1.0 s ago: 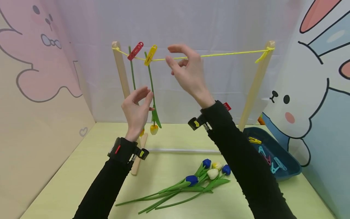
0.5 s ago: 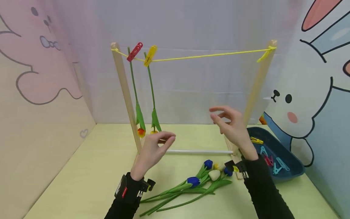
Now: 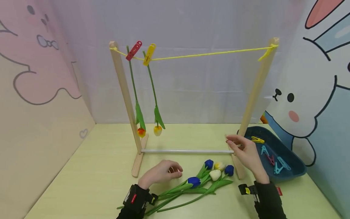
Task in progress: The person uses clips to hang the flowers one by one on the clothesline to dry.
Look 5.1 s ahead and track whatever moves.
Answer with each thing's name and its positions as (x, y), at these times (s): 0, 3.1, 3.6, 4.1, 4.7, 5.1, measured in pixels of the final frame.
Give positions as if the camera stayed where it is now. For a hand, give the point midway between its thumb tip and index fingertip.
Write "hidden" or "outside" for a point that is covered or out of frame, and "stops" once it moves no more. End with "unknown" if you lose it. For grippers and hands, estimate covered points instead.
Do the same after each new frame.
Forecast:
teal clothespin: (277, 169) hidden (275, 152) (274, 140) (242, 145) (234, 145)
left hand: (182, 174) (182, 182) (182, 182) (182, 182) (182, 182) (173, 190)

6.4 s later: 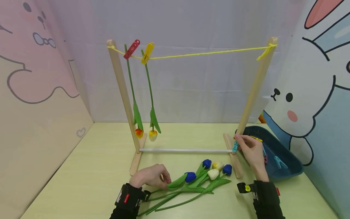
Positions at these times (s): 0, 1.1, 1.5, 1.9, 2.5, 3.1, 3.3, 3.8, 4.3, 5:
blue tulip with green stem: (168, 186) (169, 163) (172, 167) (167, 173) (166, 174) (165, 169) (165, 167) (167, 157) (167, 145) (162, 136)
left hand: (168, 187) (170, 164) (174, 169) (164, 175) (157, 177) (156, 171) (156, 168) (156, 157) (155, 149) (149, 139)

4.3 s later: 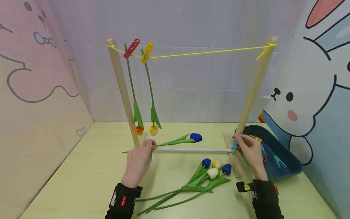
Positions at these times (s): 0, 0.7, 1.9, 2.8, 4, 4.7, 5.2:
blue tulip with green stem: (166, 144) (161, 135) (156, 139) (157, 136) (164, 116) (166, 105) (165, 98)
teal clothespin: (234, 146) (234, 147) (234, 145) (234, 136) (228, 130) (225, 122) (222, 115)
left hand: (155, 147) (148, 138) (144, 139) (153, 133) (167, 116) (168, 104) (168, 97)
right hand: (234, 137) (233, 137) (234, 135) (234, 133) (229, 127) (226, 119) (224, 113)

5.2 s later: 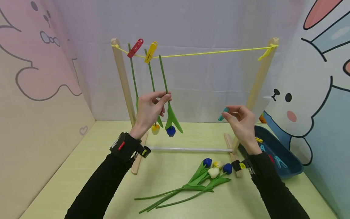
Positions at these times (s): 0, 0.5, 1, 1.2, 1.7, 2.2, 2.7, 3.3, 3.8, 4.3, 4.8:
blue tulip with green stem: (167, 97) (168, 91) (170, 89) stops
teal clothespin: (223, 114) (219, 102) (212, 88) (208, 80) (197, 61) (183, 49) (174, 49) (170, 52) (167, 55) stops
left hand: (170, 96) (171, 91) (172, 88) stops
right hand: (225, 112) (221, 100) (214, 84) (209, 75) (197, 54) (185, 36) (176, 36) (173, 39) stops

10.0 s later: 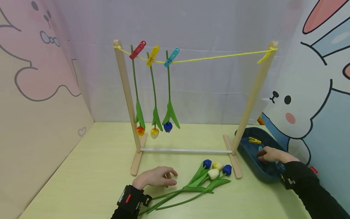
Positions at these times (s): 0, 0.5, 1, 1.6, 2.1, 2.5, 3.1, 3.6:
red clothespin: hidden hidden hidden (264, 151) (264, 140) (254, 141) (230, 144) (234, 146)

